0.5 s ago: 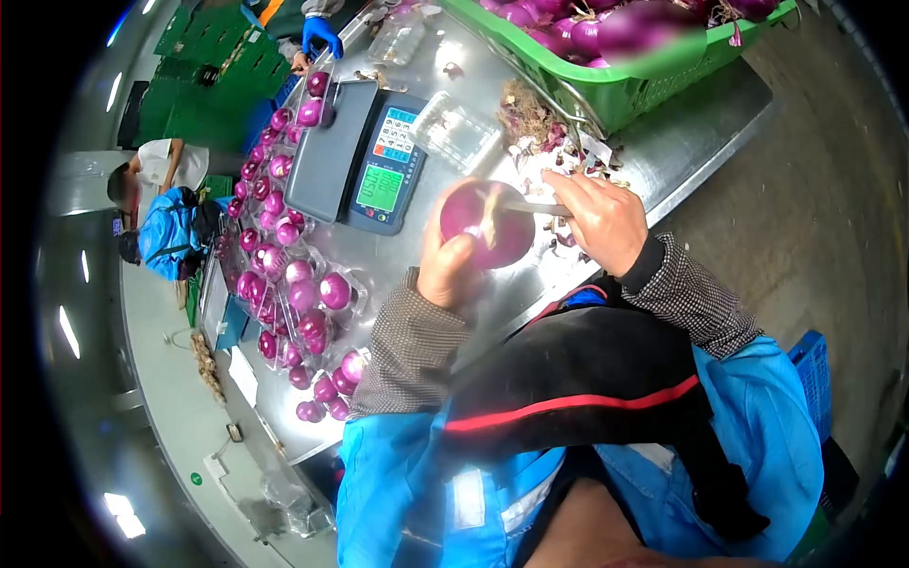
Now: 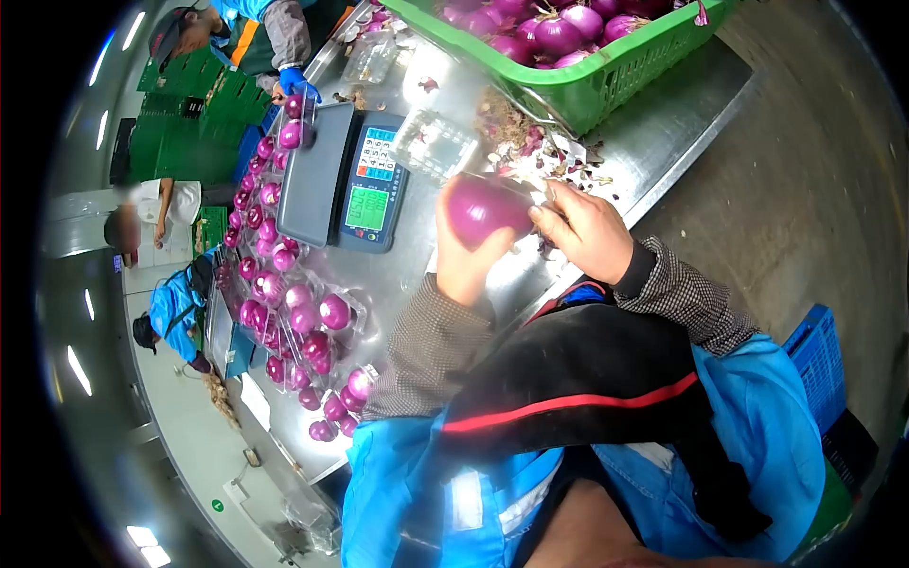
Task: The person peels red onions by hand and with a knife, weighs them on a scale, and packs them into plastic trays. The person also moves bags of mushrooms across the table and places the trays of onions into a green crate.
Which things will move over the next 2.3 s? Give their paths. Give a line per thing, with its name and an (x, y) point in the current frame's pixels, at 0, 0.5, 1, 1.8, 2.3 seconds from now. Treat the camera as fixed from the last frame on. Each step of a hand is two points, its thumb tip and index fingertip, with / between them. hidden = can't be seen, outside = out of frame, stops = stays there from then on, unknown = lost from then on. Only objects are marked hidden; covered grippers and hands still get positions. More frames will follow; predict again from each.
large red onion: (487, 210) (453, 203) (489, 213) (484, 286) (472, 237)
small paring knife: (528, 192) (555, 193) (526, 181) (561, 178) (512, 222)
left hand: (515, 230)/(464, 175) (497, 226)/(408, 175) (466, 213)/(496, 194) (460, 290)/(484, 237) (499, 247)/(454, 207)
right hand: (539, 214)/(539, 193) (563, 207)/(557, 184) (518, 227)/(513, 180) (574, 202)/(558, 185) (538, 221)/(521, 200)

